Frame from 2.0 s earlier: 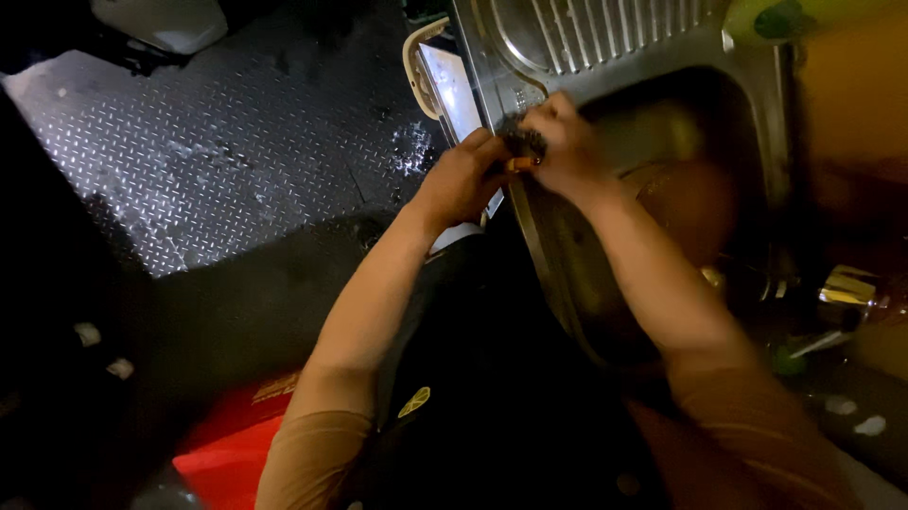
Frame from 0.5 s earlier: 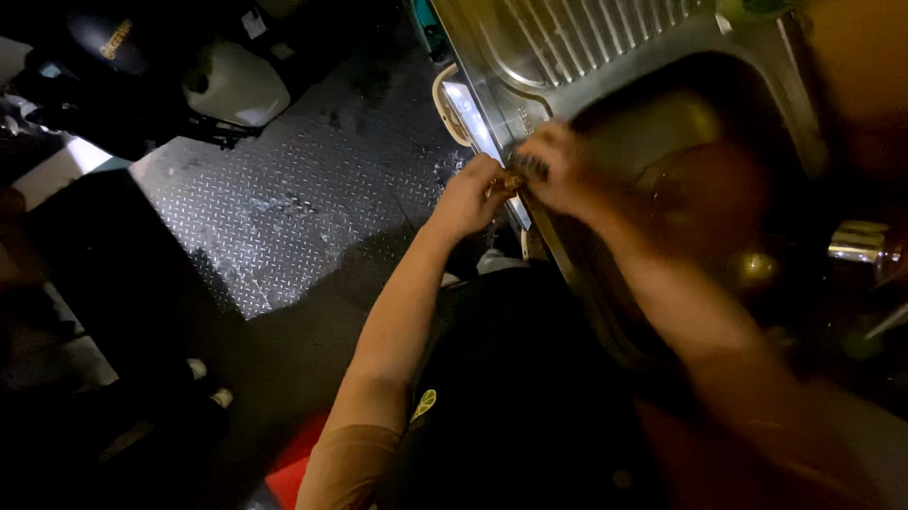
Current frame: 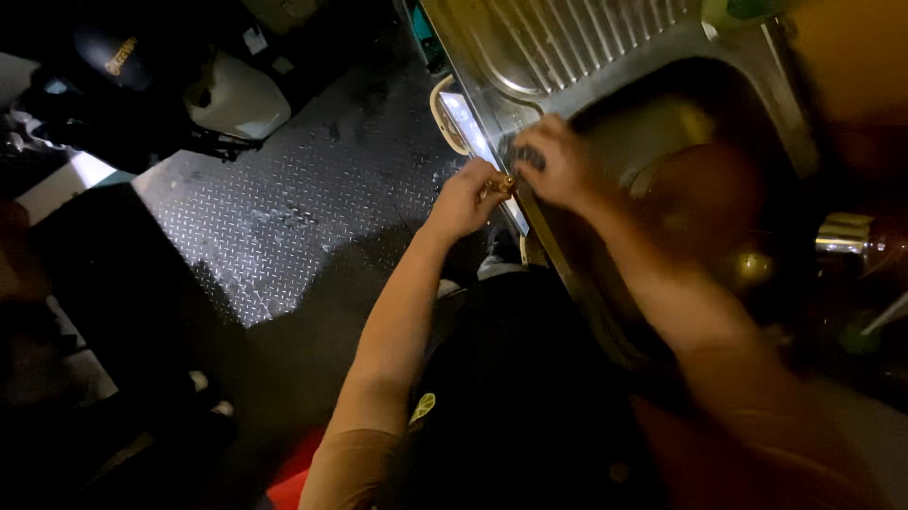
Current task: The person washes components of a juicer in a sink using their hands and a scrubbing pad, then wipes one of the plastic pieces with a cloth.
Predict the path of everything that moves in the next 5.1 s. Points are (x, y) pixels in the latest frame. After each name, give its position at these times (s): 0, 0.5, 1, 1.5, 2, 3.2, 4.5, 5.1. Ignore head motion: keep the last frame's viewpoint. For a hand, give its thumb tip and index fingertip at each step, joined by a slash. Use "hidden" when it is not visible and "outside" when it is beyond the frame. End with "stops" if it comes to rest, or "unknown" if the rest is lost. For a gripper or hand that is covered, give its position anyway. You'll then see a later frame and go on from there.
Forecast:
steel wool scrubbing pad: (525, 154) (532, 143) (530, 160) (541, 136) (550, 129) (580, 161) hidden hidden
orange plastic juicer piece with yellow hub: (501, 184) (500, 183) (497, 185) (492, 189) (495, 186) (453, 243) (304, 339) (202, 430)
left hand: (504, 196)/(500, 180) (505, 195)/(499, 180) (501, 196)/(496, 184) (489, 194)/(489, 188) (496, 192)/(491, 187) (460, 254)/(459, 242) (313, 348)/(303, 339) (214, 428)/(209, 423)
right hand: (520, 168)/(516, 149) (524, 152)/(523, 135) (522, 172)/(524, 153) (531, 146)/(538, 129) (548, 142)/(550, 125) (566, 183)/(565, 155) (406, 276)/(397, 258) (185, 430)/(199, 419)

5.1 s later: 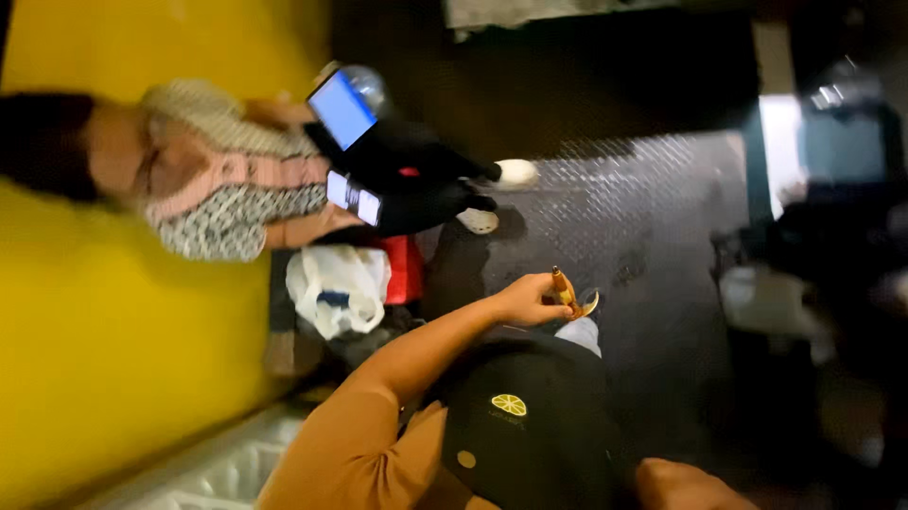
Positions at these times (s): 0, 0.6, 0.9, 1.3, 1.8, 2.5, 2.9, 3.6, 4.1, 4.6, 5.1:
orange plastic juicer piece with yellow hub: (569, 295) (557, 280) (495, 424) outside outside hidden hidden outside outside outside outside
left hand: (568, 314)/(570, 301) (578, 285)/(567, 276) (499, 425)/(497, 414) outside outside outside outside outside outside outside outside
right hand: outside/(669, 504) (707, 275)/(707, 278) (641, 371)/(639, 372) outside outside outside outside outside outside outside outside

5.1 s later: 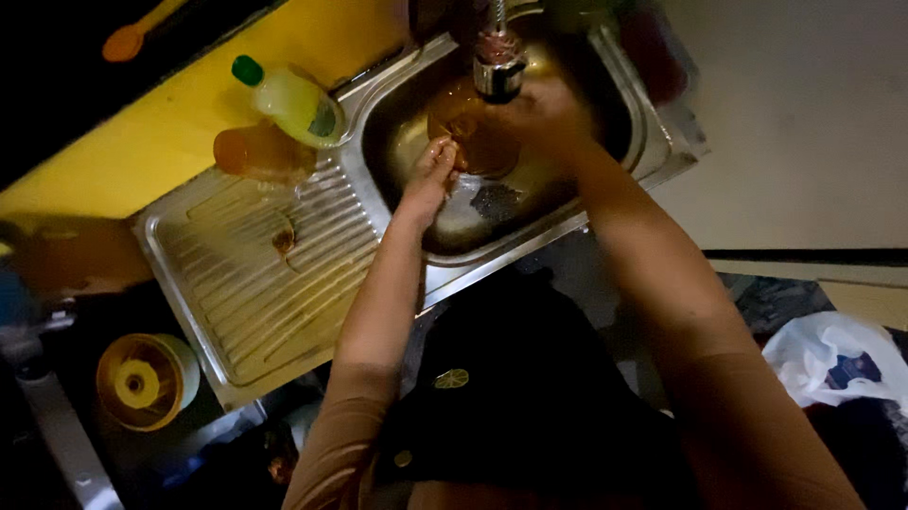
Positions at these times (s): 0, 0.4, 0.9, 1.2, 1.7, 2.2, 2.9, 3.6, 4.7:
steel wool scrubbing pad: (492, 201) (486, 206) (479, 198) (460, 211) (476, 211) (486, 211) (460, 223) (456, 235) (464, 224)
orange plastic juicer piece with yellow hub: (454, 150) (437, 185) (441, 216) (448, 227) (459, 241) (456, 238) (460, 245) stops
left hand: (452, 147)/(459, 140) (435, 193)/(443, 182) (446, 229)/(442, 208) (461, 237)/(457, 221) (462, 243)/(462, 237) (461, 240)/(462, 235) (466, 244)/(468, 241) stops
right hand: (499, 118)/(496, 94) (488, 224)/(474, 203) (483, 204)/(469, 183) (458, 234)/(448, 212) (473, 221)/(471, 205) (479, 217)/(479, 205) (449, 246)/(449, 232) (449, 238)/(448, 231) (472, 236)/(466, 226)

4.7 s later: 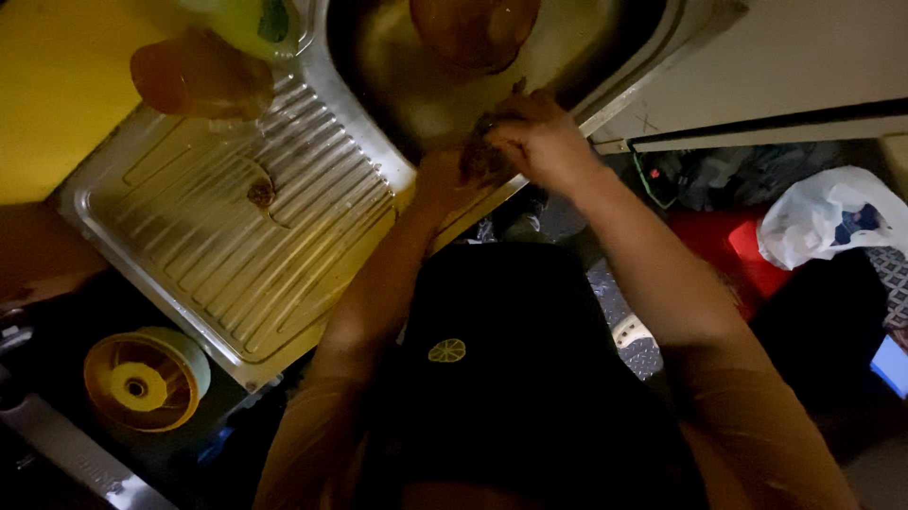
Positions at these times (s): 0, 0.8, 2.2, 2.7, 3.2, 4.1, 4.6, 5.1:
steel wool scrubbing pad: (491, 133) (479, 140) (560, 89) (542, 26) stops
orange plastic juicer piece with yellow hub: (478, 162) (474, 162) (486, 15) (482, 16) (519, 38) (320, 284) (228, 350) (278, 248)
orange plastic juicer piece with curved arms: (261, 193) (261, 193) (261, 193) (261, 193) (261, 193) (261, 193) (280, 213) (344, 214)
left hand: (484, 163)/(483, 158) (482, 159)/(482, 155) (511, 8)/outside (500, 20)/outside (508, 55)/(502, 50) (331, 291)/(332, 281) (235, 350)/(236, 335) (293, 246)/(287, 238)
right hand: (501, 147)/(492, 136) (498, 154)/(483, 135) (577, 81)/(558, 68) outside (544, 2)/(540, 9) (331, 210)/(300, 195) (265, 244)/(246, 230) (345, 244)/(324, 215)

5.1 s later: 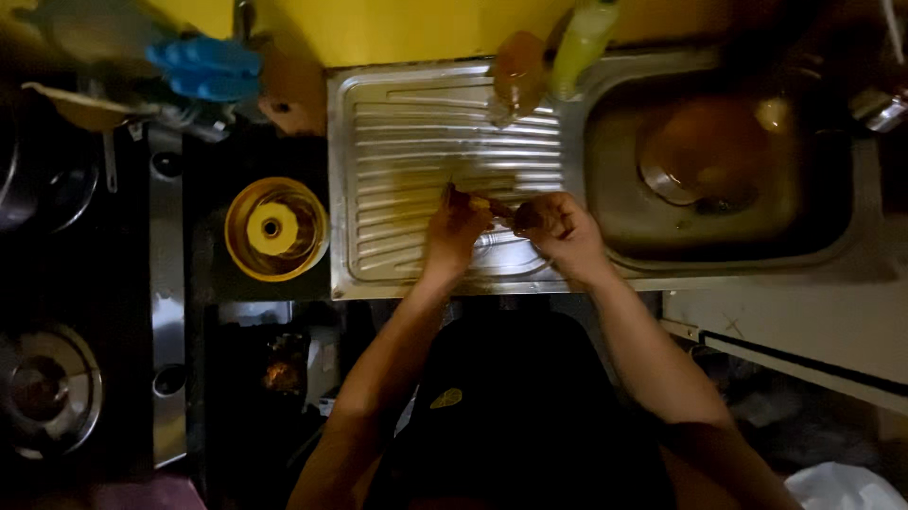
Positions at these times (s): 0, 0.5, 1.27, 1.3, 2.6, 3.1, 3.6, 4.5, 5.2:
steel wool scrubbing pad: (737, 198) (737, 198) (737, 198) (737, 198) (737, 198) (737, 198) (737, 198) (737, 198) (803, 184)
orange plastic juicer piece with yellow hub: (474, 205) (551, 183) (612, 162) (609, 162) (565, 210) (283, 268) (215, 237) (248, 230) (267, 224)
orange plastic juicer piece with curved arms: (526, 218) (598, 189) (606, 182) (606, 183) (576, 213) (302, 246) (242, 226) (265, 233) hidden
left hand: (488, 212)/(484, 204) (574, 198)/(571, 183) (603, 184)/(602, 161) (595, 180)/(593, 159) (573, 215)/(560, 217) (302, 263)/(276, 266) (228, 231)/(209, 231) (264, 234)/(239, 229) (570, 227)/(566, 199)
right hand: (532, 235)/(535, 205) (608, 203)/(604, 180) (644, 172)/(630, 163) (645, 173)/(632, 162) (605, 226)/(608, 212) (522, 250)/(510, 241) (403, 289)/(392, 279) (608, 449)/(593, 440) (751, 210)/(752, 180)

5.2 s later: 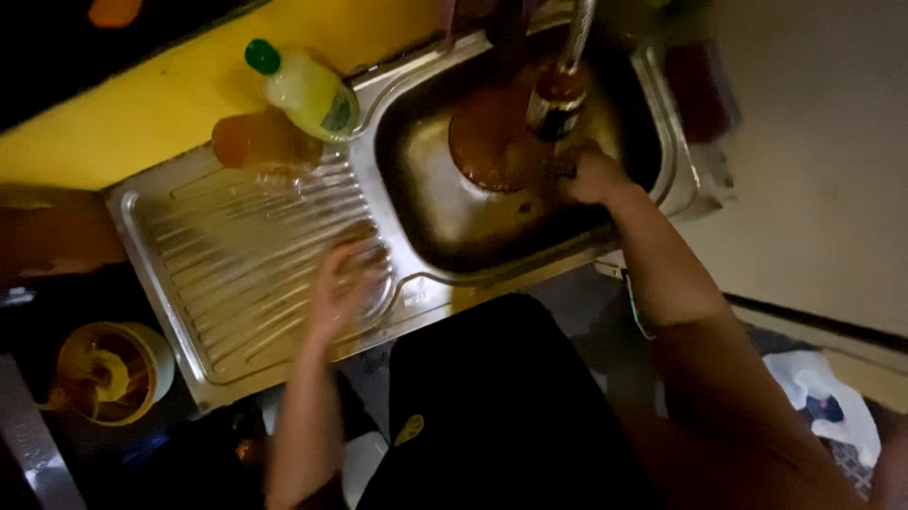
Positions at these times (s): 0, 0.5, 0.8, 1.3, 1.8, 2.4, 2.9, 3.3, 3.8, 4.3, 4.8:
steel wool scrubbing pad: (563, 170) (548, 179) (559, 139) (559, 139) (559, 139) (619, 134) (742, 58) (734, 91) (717, 114) (625, 165) hidden
translucent amber ribbed bowl: (501, 137) (493, 138) (490, 133) (481, 143) (462, 143) (453, 125) (526, 154) (507, 142) (447, 143) (466, 191) (456, 192)
left hand: (370, 281)/(359, 254) (462, 163)/(468, 164) (454, 163)/(465, 163) (458, 175)/(419, 159) (479, 186)/(443, 138) (464, 175)/(420, 129) (488, 171)/(508, 169) (506, 185)/(461, 123) (452, 205)/(421, 144) (449, 223)/(443, 157) (470, 234)/(445, 183)
right hand: (559, 187)/(557, 153) (510, 201)/(505, 181) (503, 195)/(497, 185) (487, 207)/(480, 198) (464, 212)/(457, 204) (531, 193)/(525, 174) (601, 202)/(598, 157) (590, 199)/(601, 162) (581, 195)/(573, 184) (567, 202)/(563, 189) (461, 244)/(454, 221)

